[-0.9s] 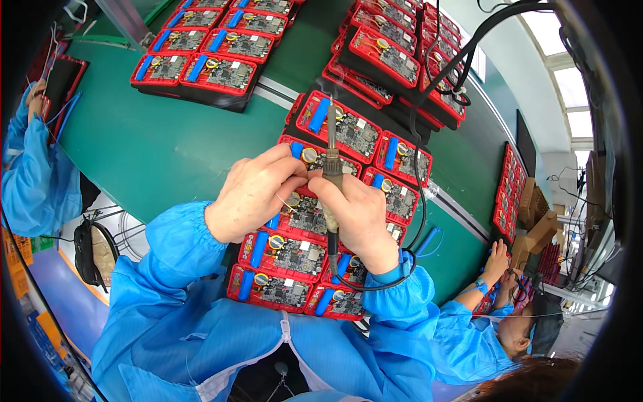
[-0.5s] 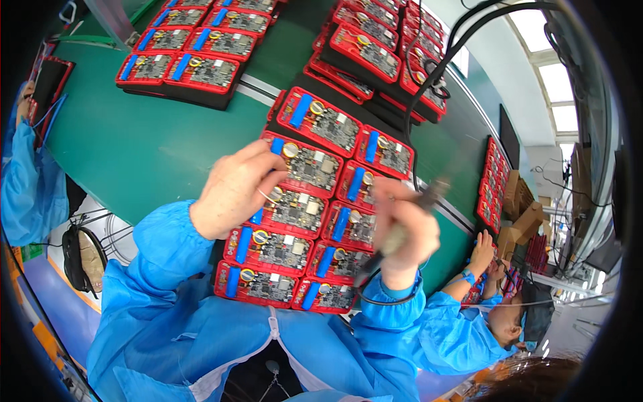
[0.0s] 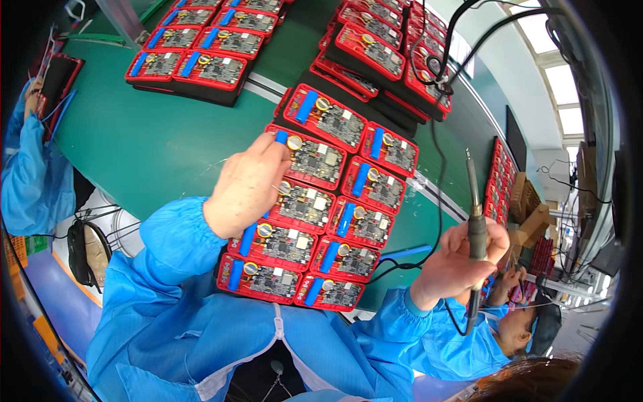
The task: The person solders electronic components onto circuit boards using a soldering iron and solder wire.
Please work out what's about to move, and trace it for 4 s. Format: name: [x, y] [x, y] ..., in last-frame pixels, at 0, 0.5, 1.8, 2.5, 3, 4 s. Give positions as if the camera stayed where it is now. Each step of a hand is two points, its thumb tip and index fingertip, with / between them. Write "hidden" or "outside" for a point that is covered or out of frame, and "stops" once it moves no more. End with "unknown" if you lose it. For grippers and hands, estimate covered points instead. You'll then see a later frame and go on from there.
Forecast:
soldering iron: [477, 241] [355, 210] [344, 206] [372, 216] [325, 205] [450, 249]
thin solder wire: [277, 188] [282, 192] [295, 195] [266, 201] [265, 212] [264, 231]
left hand: [283, 164]/[282, 161] [282, 166]/[281, 162] [280, 165]/[279, 163] [269, 168]/[272, 159] [280, 214]/[275, 209] [276, 206]/[274, 203]
right hand: [495, 271]/[488, 225] [345, 204]/[359, 198] [331, 200]/[346, 191] [362, 244]/[376, 202] [307, 223]/[302, 212] [415, 224]/[430, 229]

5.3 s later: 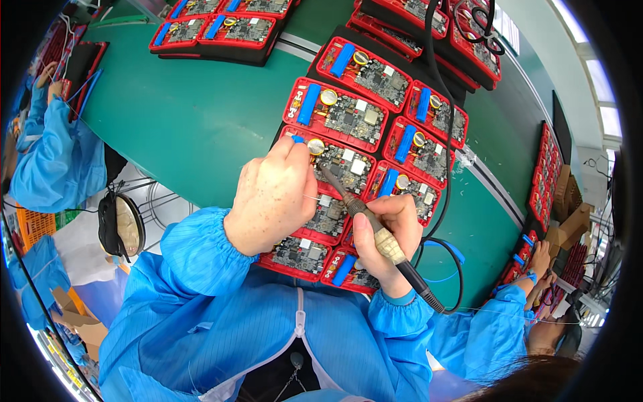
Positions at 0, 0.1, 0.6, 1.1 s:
right hand: [350, 217]/[372, 209] [349, 216]/[371, 208] [349, 217]/[370, 206] [363, 215]/[384, 206]

